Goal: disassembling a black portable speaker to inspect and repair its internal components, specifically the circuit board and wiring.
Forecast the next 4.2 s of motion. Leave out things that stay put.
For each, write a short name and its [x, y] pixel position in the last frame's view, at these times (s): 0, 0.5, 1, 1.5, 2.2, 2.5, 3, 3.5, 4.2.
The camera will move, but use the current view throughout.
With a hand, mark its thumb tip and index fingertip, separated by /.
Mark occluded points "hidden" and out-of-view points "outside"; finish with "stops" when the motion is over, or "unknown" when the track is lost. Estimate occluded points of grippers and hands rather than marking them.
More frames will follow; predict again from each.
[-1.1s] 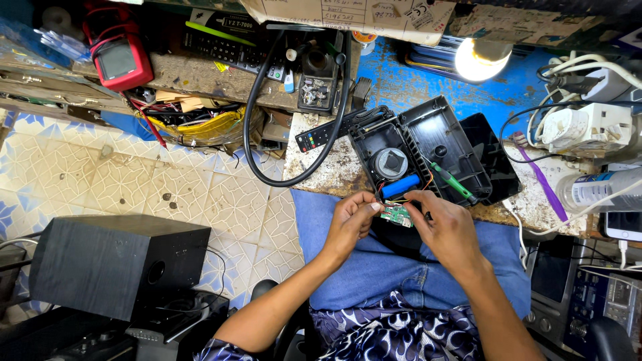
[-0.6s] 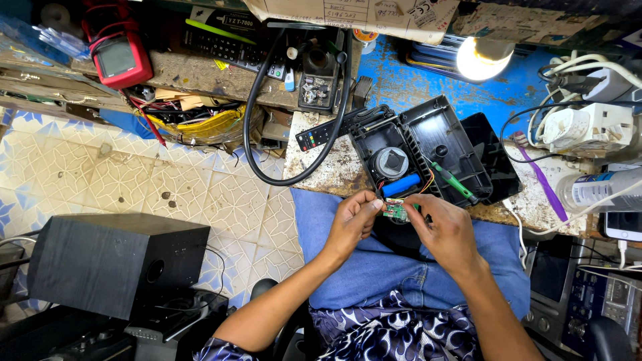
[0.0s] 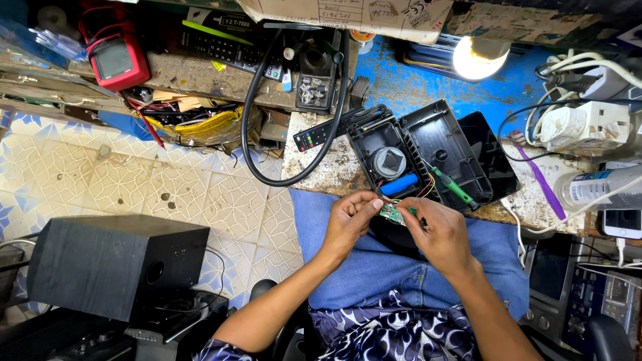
left hand: [379, 202]/[381, 200] [379, 203]/[380, 202] [378, 202]/[379, 204] [385, 206]/[382, 199] [388, 216]/[382, 209] [389, 213]/[383, 212] [385, 215]/[386, 211] [391, 218]/[383, 220] [386, 213]/[381, 218]
right hand: [400, 208]/[397, 203] [402, 215]/[392, 209] [419, 204]/[411, 188] [406, 203]/[406, 198] [395, 198]/[406, 201] [393, 209]/[407, 203] [398, 204]/[405, 206] [395, 199]/[401, 205] [400, 198]/[403, 208]

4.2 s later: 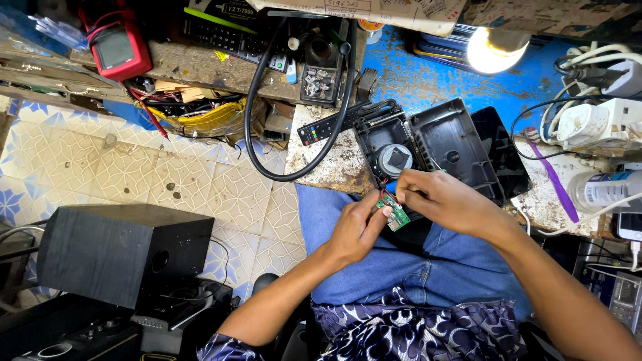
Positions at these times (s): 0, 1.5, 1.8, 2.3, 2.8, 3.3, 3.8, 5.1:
right hand: [403, 194]/[406, 205] [395, 202]/[400, 202] [400, 202]/[408, 205] [393, 201]/[408, 209] [409, 203]/[415, 203] [406, 199]/[400, 198] [412, 219]/[414, 213] [408, 199]/[399, 199]

